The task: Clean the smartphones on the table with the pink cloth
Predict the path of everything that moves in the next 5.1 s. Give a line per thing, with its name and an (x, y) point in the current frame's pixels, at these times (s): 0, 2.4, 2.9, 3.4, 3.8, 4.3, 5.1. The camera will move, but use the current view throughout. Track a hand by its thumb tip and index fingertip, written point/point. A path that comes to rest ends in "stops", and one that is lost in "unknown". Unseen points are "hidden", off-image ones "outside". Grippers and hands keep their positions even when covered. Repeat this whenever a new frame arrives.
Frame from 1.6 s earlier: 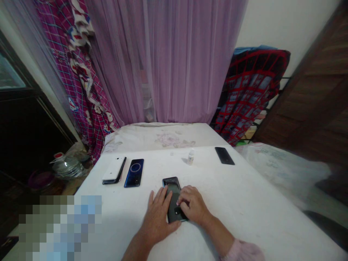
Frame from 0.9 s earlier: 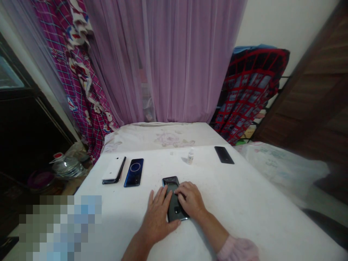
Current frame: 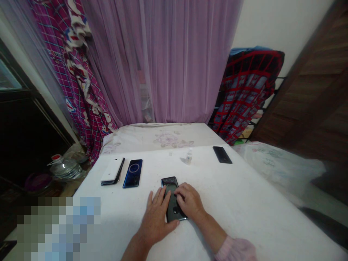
right hand: (180, 196)/(175, 196) (180, 197)/(174, 196) (180, 196)/(174, 196) (181, 195)/(173, 194) (178, 188)/(170, 187) (178, 189)/(169, 187) (177, 183)/(170, 181)

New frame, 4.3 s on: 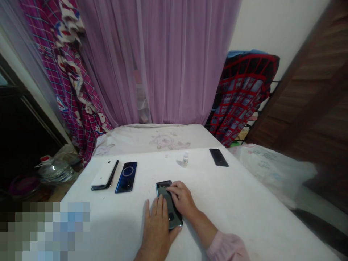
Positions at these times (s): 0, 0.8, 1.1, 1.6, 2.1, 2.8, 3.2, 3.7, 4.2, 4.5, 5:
right hand: (174, 193)/(165, 191) (173, 187)/(166, 185) (172, 182)/(166, 180) (176, 190)/(170, 187) (174, 185)/(169, 183) (169, 180)/(164, 182) (166, 181)/(162, 183) (168, 181)/(163, 182) (165, 182)/(160, 183) (174, 182)/(168, 181) (170, 183)/(164, 183)

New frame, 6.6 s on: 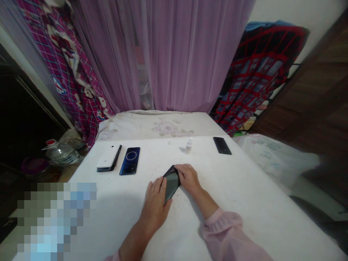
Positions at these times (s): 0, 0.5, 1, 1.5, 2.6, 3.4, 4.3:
left hand: (166, 199)/(166, 179) (156, 194)/(153, 177) stops
right hand: (180, 171)/(172, 168) (184, 175)/(177, 173) (170, 178)/(162, 178) (182, 177)/(173, 175) (161, 184)/(154, 179) (167, 183)/(159, 178) (175, 182)/(165, 176)

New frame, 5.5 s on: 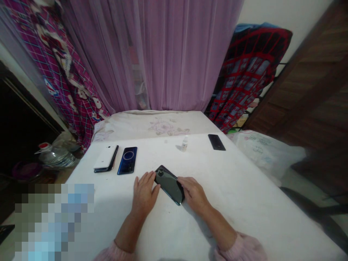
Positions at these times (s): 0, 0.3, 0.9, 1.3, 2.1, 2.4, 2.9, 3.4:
pink cloth: hidden hidden (173, 174) (163, 167) (177, 184) (174, 184) (169, 165) (170, 164)
left hand: (155, 184)/(155, 173) (160, 186)/(155, 173) (163, 188)/(155, 172) (166, 191)/(157, 172) (170, 189)/(159, 169) (171, 198)/(160, 176) (173, 201)/(162, 179) (173, 201)/(162, 178)
right hand: (185, 187)/(174, 182) (172, 182)/(166, 174) (180, 173)/(175, 169) (167, 169)/(165, 171) (182, 186)/(177, 186) (180, 186)/(174, 179) (171, 168)/(168, 166) (174, 168)/(170, 165)

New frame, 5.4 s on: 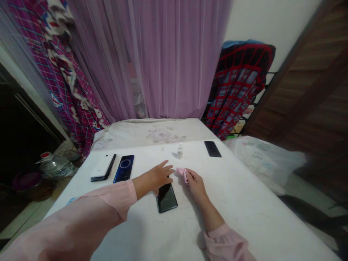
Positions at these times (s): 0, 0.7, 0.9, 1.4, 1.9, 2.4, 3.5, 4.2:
dark green smartphone: (166, 196) (168, 181) (165, 184) (159, 188) stops
pink cloth: (183, 173) (174, 172) (174, 177) (162, 182) (169, 181) (162, 183) (160, 185) (171, 187)
left hand: (164, 197)/(173, 188) (166, 182)/(163, 175) (158, 183)/(158, 178) (148, 187)/(150, 184) (149, 188)/(152, 186) (148, 190)/(152, 186) stops
right hand: (185, 170)/(182, 170) (176, 174)/(172, 169) (176, 178)/(172, 173) (162, 183)/(159, 180) (171, 183)/(167, 179) (164, 186)/(160, 180) (162, 187)/(159, 185) (171, 185)/(167, 182)

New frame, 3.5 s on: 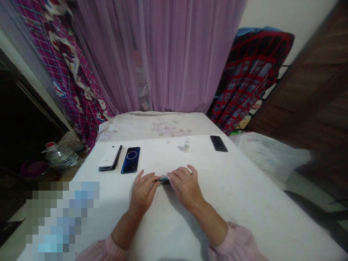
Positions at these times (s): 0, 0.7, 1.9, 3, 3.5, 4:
pink cloth: (169, 176) (179, 178) (189, 174) (187, 172) (169, 175) (163, 174)
right hand: (170, 178)/(167, 176) (180, 176)/(176, 173) (192, 174)/(187, 169) (192, 174)/(187, 168) (172, 178)/(167, 173) (167, 179)/(162, 175)

